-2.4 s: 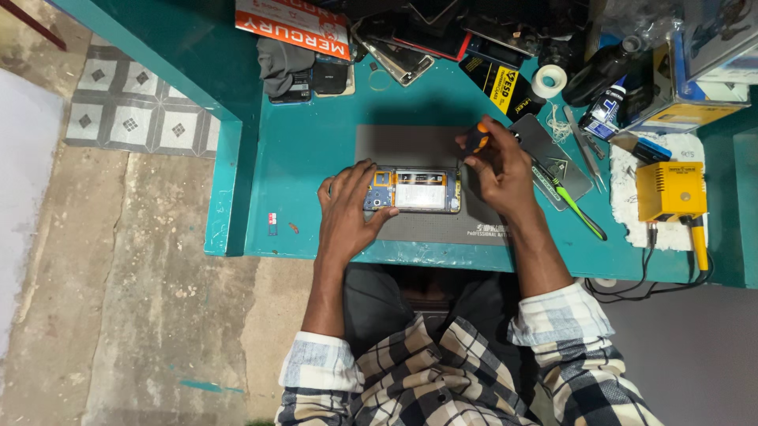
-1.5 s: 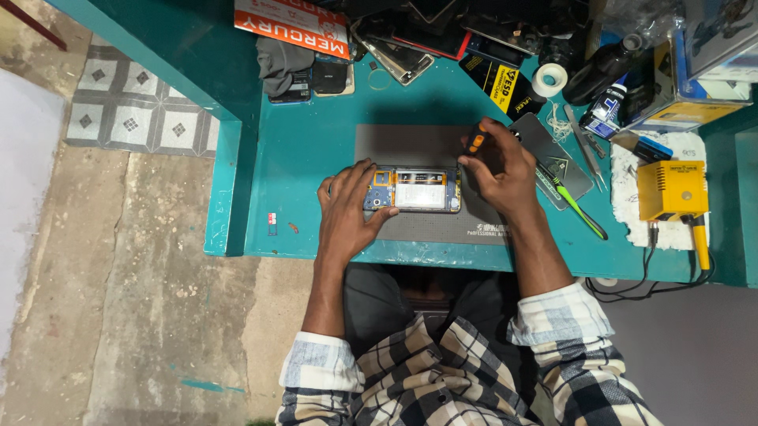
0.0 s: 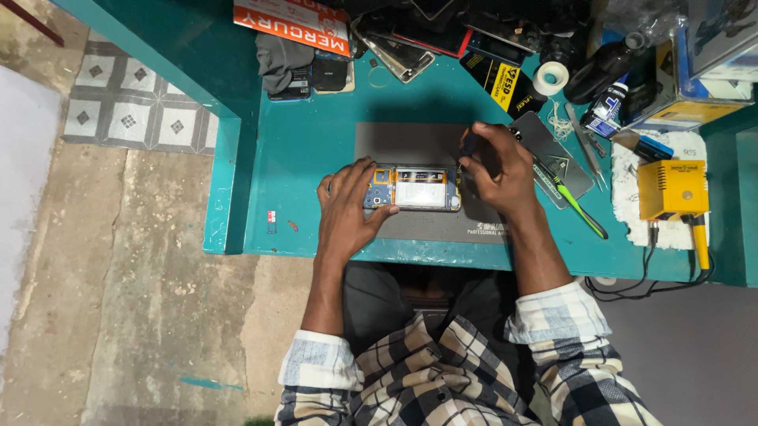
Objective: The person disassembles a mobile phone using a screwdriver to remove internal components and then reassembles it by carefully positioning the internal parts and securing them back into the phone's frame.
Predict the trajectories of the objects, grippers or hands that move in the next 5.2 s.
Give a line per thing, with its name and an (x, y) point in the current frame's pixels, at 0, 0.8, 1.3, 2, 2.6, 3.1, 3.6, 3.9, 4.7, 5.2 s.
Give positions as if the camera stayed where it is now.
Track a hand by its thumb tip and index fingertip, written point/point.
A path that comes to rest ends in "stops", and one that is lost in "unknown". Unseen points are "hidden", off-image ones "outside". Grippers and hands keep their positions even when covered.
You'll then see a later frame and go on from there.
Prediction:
dark blue and orange screwdriver: (469, 144) (469, 144) (473, 143) (500, 126) (500, 126) (498, 128) (501, 126) (505, 127) (522, 126) (511, 132)
left hand: (400, 212)/(372, 167) (401, 211)/(371, 168) (401, 213)/(371, 167) (375, 142)/(377, 134) (377, 135)/(381, 132) (375, 130)/(373, 132) (356, 131)/(368, 122) (359, 129)/(359, 118) (418, 175)/(420, 162) (446, 182)/(441, 165)
right hand: (463, 159)/(476, 126) (458, 160)/(474, 125) (455, 159)/(484, 125) (482, 137)/(523, 104) (480, 141)/(519, 108) (480, 142)/(519, 108) (481, 141)/(520, 107) (486, 139)/(527, 107) (493, 142)/(547, 106) (480, 154)/(533, 111)

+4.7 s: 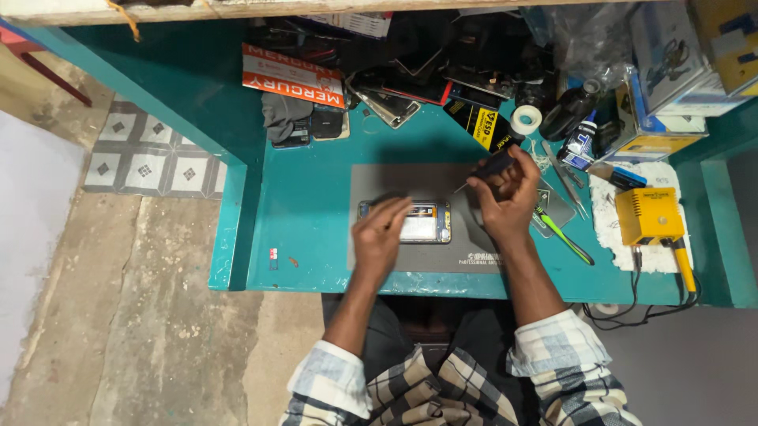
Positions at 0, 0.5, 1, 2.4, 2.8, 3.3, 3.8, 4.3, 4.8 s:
dark blue and orange screwdriver: (495, 166) (486, 170) (476, 178) (482, 181) (482, 182) (479, 182) (490, 176) stops
left hand: (407, 211)/(408, 200) (433, 217)/(427, 201) (435, 221)/(431, 199) (425, 217)/(422, 201) (429, 222)/(421, 201) (427, 222)/(420, 200) (428, 219)/(428, 206) (429, 219)/(421, 197) (432, 220)/(420, 197)
right hand: (472, 180)/(514, 148) (461, 191)/(502, 152) (456, 198)/(490, 159) (460, 202)/(502, 166) (459, 202)/(501, 167) (458, 201)/(498, 167) (469, 191)/(517, 161) (466, 193)/(511, 163) (465, 195)/(511, 162)

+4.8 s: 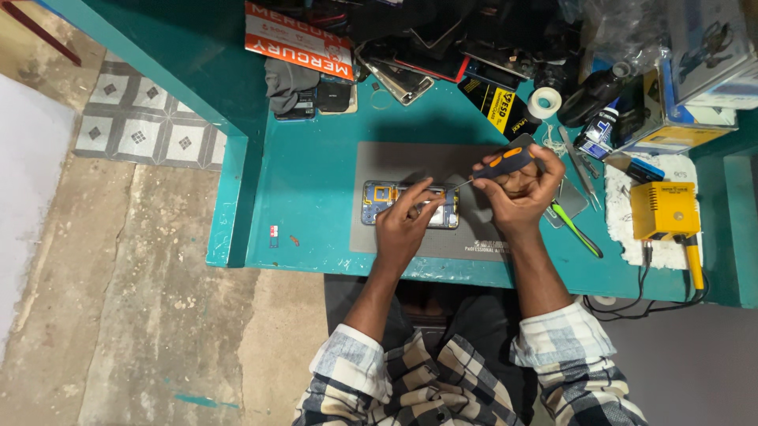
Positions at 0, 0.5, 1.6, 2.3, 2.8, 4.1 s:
right hand: (477, 179)/(530, 146) (474, 180)/(525, 148) (473, 181)/(524, 149) (472, 181)/(526, 150) (473, 183)/(527, 153) (467, 187)/(521, 160)

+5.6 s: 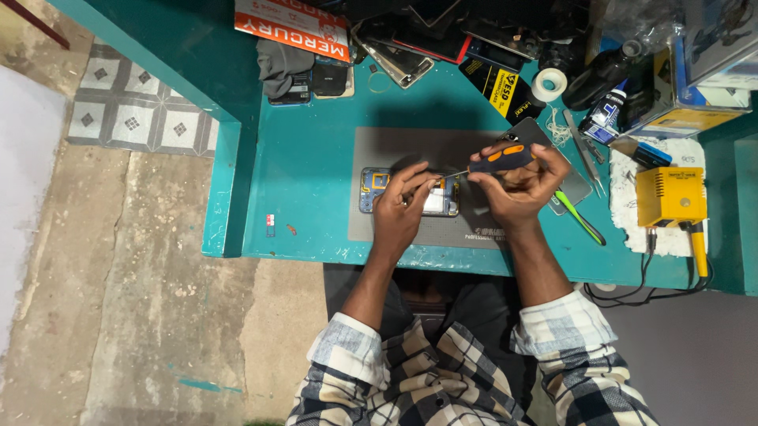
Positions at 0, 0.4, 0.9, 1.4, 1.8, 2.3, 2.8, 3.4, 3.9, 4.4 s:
dark blue and orange screwdriver: (500, 160) (498, 162) (498, 164) (498, 163) (498, 163) (503, 161) (502, 163) (497, 163) (488, 170) (509, 182)
left hand: (432, 183)/(426, 165) (432, 183)/(425, 164) (431, 182)/(423, 165) (429, 184)/(423, 166) (431, 184)/(424, 167) (432, 186)/(422, 167) (433, 187)/(421, 163) (433, 187)/(423, 163) (446, 194)/(440, 166) (429, 204)/(450, 173)
right hand: (469, 175)/(528, 148) (468, 179)/(527, 153) (468, 180)/(525, 154) (468, 179)/(527, 154) (468, 178)/(529, 154) (471, 174)/(534, 150) (472, 175)/(535, 152) (467, 178)/(526, 152) (465, 185)/(509, 156) (484, 191)/(537, 172)

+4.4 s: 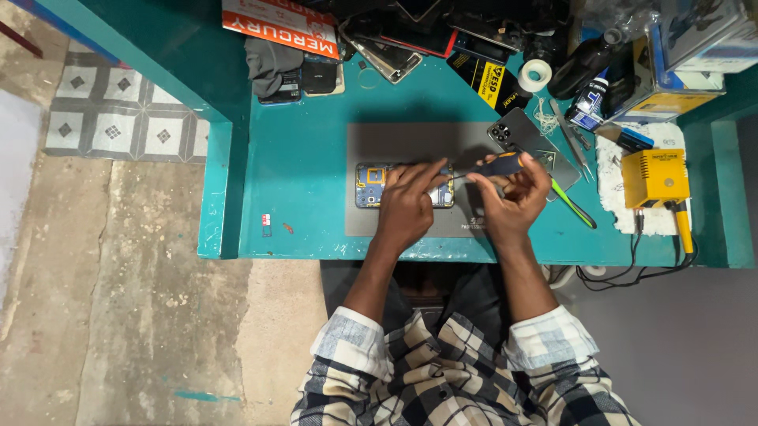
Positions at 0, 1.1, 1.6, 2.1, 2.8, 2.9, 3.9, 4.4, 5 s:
dark blue and orange screwdriver: (497, 166) (496, 173) (491, 174) (490, 175) (473, 170) (468, 170) (466, 166) stops
left hand: (422, 192)/(440, 160) (426, 193)/(445, 155) (426, 194)/(443, 157) (426, 194)/(442, 162) (405, 186)/(422, 159) stops
right hand: (474, 177)/(524, 154) (473, 180)/(519, 164) (468, 183)/(513, 165) (468, 184)/(511, 165) (464, 186)/(487, 156) (461, 187)/(483, 155) (451, 188)/(475, 148) (458, 186)/(482, 145) (460, 183)/(483, 141)

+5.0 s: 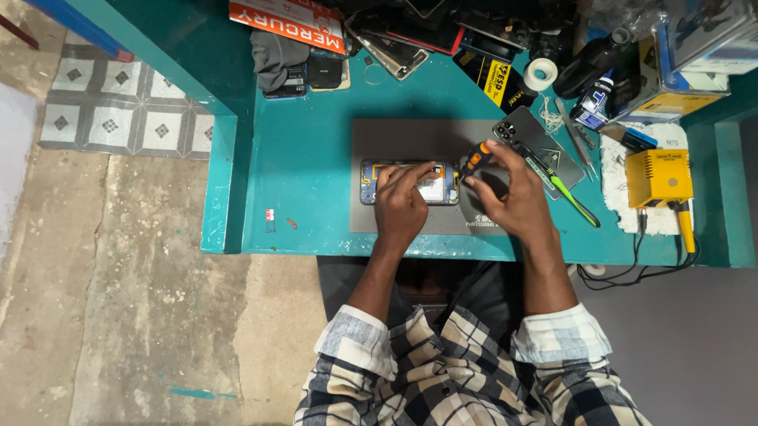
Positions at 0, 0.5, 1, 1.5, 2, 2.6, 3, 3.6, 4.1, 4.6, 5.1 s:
left hand: (409, 185)/(430, 163) (410, 185)/(431, 164) (411, 183)/(431, 165) (416, 182)/(435, 165) (380, 187)/(390, 164) (369, 181)/(371, 153) (367, 189)/(368, 162) stops

